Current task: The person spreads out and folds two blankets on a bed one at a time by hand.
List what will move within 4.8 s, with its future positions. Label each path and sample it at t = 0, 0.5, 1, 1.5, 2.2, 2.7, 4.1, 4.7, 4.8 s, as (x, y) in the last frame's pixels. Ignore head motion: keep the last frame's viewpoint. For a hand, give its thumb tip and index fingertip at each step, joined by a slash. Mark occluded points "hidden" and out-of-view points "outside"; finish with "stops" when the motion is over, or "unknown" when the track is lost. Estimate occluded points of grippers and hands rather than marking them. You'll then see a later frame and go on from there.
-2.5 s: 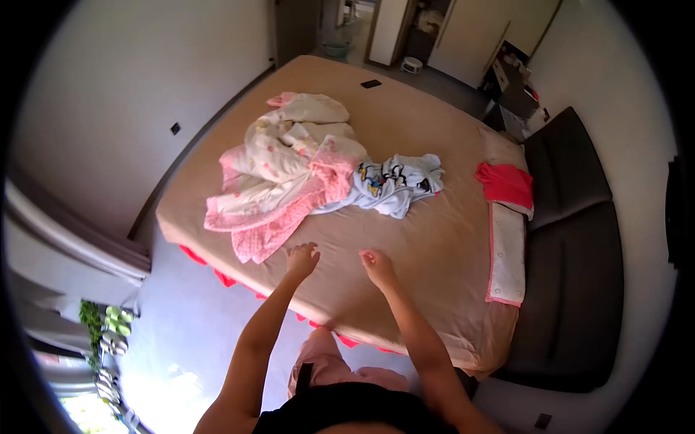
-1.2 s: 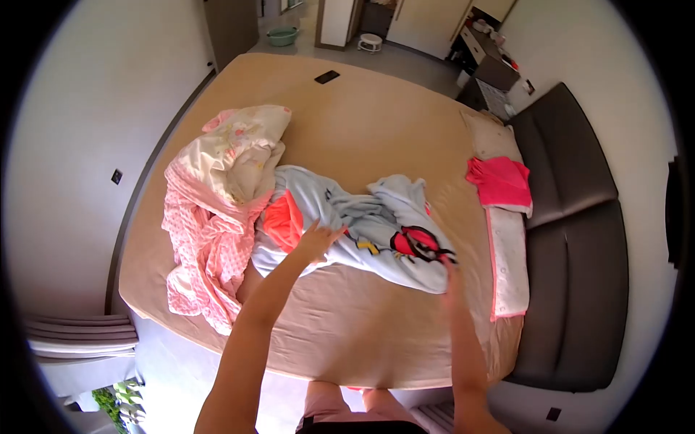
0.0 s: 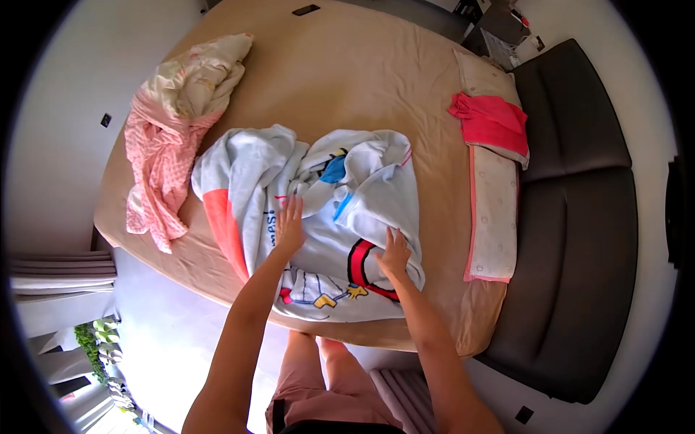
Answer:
light blue Snoopy blanket: (317, 222) (305, 219) (294, 200) (333, 241) (303, 231) (299, 191) (242, 123) stops
left hand: (304, 228)/(298, 195) (176, 215)/(181, 213) (286, 287)/(295, 262) (280, 236)/(271, 218) (198, 302)/(192, 293) (211, 175)/(214, 174) (166, 252)/(189, 241) (224, 215)/(224, 199) (229, 221)/(230, 211)
right hand: (378, 250)/(390, 226) (444, 223)/(446, 224) (295, 261)/(278, 236) (500, 328)/(489, 309) (308, 183)/(311, 181) (324, 80)/(326, 75) (332, 168)/(336, 162) (336, 125)/(345, 125) (341, 110)/(349, 109)

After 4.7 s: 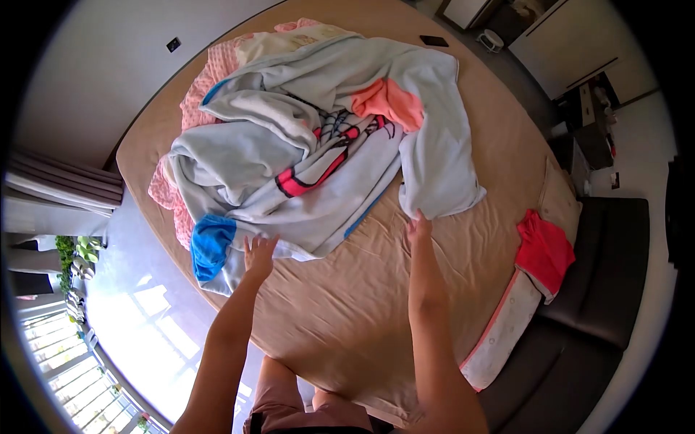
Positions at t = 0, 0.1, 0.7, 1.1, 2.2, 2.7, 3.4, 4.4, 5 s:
light blue Snoopy blanket: (326, 146) (324, 145) (304, 190) (288, 194) (304, 185) (318, 286) (352, 377) (440, 348) (423, 354)
left hand: (265, 249)/(272, 233) (267, 256)/(271, 245) (314, 327)/(315, 316) (275, 284)/(273, 271) (305, 311)/(304, 302) outside outside (484, 384)/(483, 379) (460, 333)/(463, 327)
right hand: (419, 206)/(425, 206) (432, 196)/(438, 195) (325, 267)/(327, 258) (280, 181)/(277, 153) (360, 236)/(362, 225) (390, 411)/(381, 408) outside outside outside

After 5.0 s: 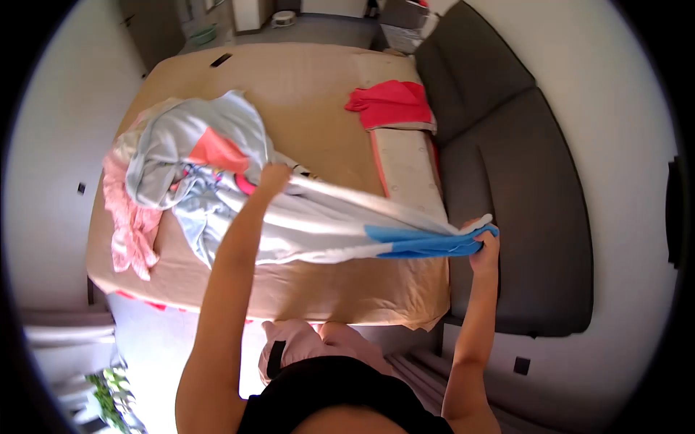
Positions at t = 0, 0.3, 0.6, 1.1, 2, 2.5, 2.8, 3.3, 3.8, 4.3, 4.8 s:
light blue Snoopy blanket: (239, 190) (234, 196) (241, 203) (244, 202) (222, 209) (230, 214) (231, 214) (224, 201) (220, 192) (233, 204) (250, 201)
left hand: (284, 175)/(286, 171) (218, 230)/(218, 220) (247, 270)/(244, 265) (230, 247)/(229, 248) (150, 272)/(153, 275) (169, 250)/(170, 253) (164, 259)/(165, 263) (122, 224)/(122, 223) (183, 246)/(184, 247) (230, 233)/(223, 239) (252, 236)/(252, 237)
right hand: (477, 236)/(468, 225) (408, 196)/(401, 184) (386, 187)/(380, 181) (360, 184)/(360, 182) (360, 221)/(364, 221) (301, 247)/(303, 247) (297, 254)/(298, 249) (383, 143)/(384, 127) (351, 152)/(347, 144) (416, 193)/(408, 178) (457, 210)/(451, 197)

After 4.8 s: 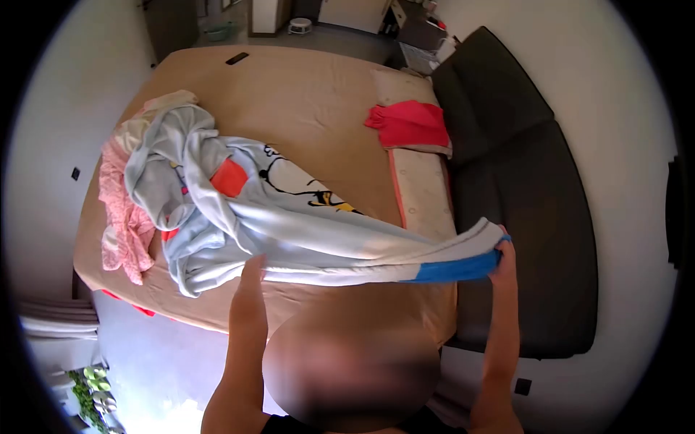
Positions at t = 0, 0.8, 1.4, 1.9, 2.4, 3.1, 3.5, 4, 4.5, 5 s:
light blue Snoopy blanket: (261, 212) (239, 200) (271, 121) (282, 191) (283, 219) (276, 192) stops
pink and cream quilt: (117, 190) (117, 190) (117, 190) (117, 190) (117, 190) (117, 190) (117, 190) (137, 162) (151, 109) (162, 92)
left hand: (262, 250)/(261, 251) (180, 209)/(186, 209) (139, 176)/(145, 175) (199, 266)/(198, 267) (221, 298)/(212, 300) (129, 273)/(130, 273) (109, 237)/(114, 240) (108, 197)/(121, 194) (115, 99)/(116, 99) (135, 161)/(139, 161)
right hand: (497, 241)/(493, 228) (386, 216)/(391, 222) (434, 156)/(432, 150) (404, 249)/(401, 246) (397, 285)/(400, 284) (176, 229)/(178, 228) (135, 198)/(148, 199) (142, 190)/(148, 194) (133, 89)/(145, 87) (151, 137)/(155, 132)

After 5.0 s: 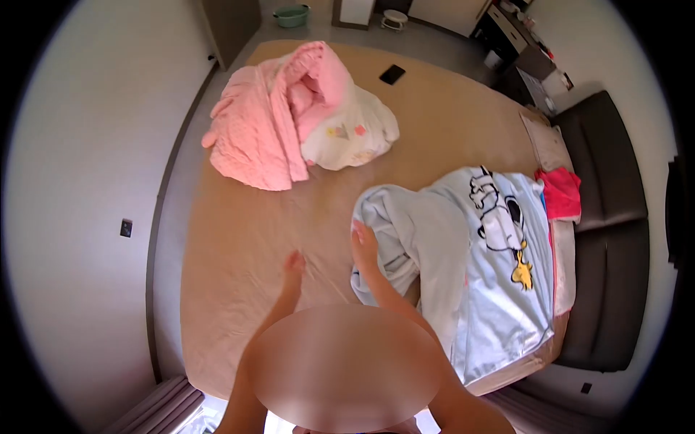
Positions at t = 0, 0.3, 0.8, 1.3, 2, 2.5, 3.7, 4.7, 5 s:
light blue Snoopy blanket: (456, 260) (456, 260) (438, 268) (434, 269) (418, 278) (393, 284) (385, 297) (384, 298) (387, 292)
left hand: (302, 255)/(299, 249) (382, 291)/(370, 290) (330, 190)/(329, 176) (417, 343)/(417, 328) (277, 380)/(274, 377) (256, 387)/(254, 384) (275, 393)/(264, 389) (271, 403)/(267, 399) (272, 402)/(267, 398)
right hand: (353, 230)/(355, 220) (431, 300)/(451, 289) (511, 278)/(521, 270) (416, 333)/(413, 327) (435, 369)/(432, 366) (419, 287)/(421, 282) (272, 393)/(263, 392) (276, 346)/(273, 347) (290, 343)/(288, 346)

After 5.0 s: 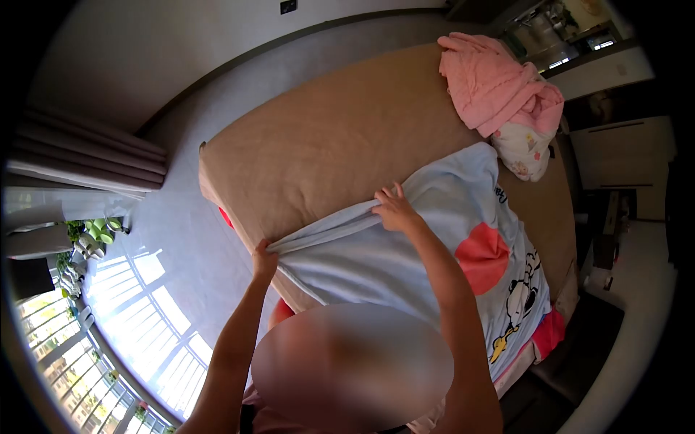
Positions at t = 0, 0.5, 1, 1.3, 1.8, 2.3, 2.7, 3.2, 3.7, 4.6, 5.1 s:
light blue Snoopy blanket: (434, 260) (412, 248) (394, 195) (399, 180) (416, 186) (415, 197) (419, 195) (442, 168) (431, 162) (424, 141) (386, 155)
left hand: (273, 250)/(272, 242) (277, 241)/(276, 234) (217, 201)/(215, 195) (274, 147)/(279, 128) (354, 163)/(367, 156) (360, 168)/(365, 160) (365, 164)/(370, 161) (371, 125)/(368, 117) (354, 112)/(350, 107) (349, 92)/(340, 86) (227, 182)/(221, 173)
right hand: (383, 212)/(375, 213) (410, 166)/(410, 164) (326, 121)/(323, 116) (388, 109)/(389, 109) (431, 177)/(433, 179) (472, 171)/(479, 161) (475, 163)/(476, 158) (516, 110)/(523, 113) (485, 78)/(483, 77) (384, 116)/(386, 101) (325, 99)/(320, 91)

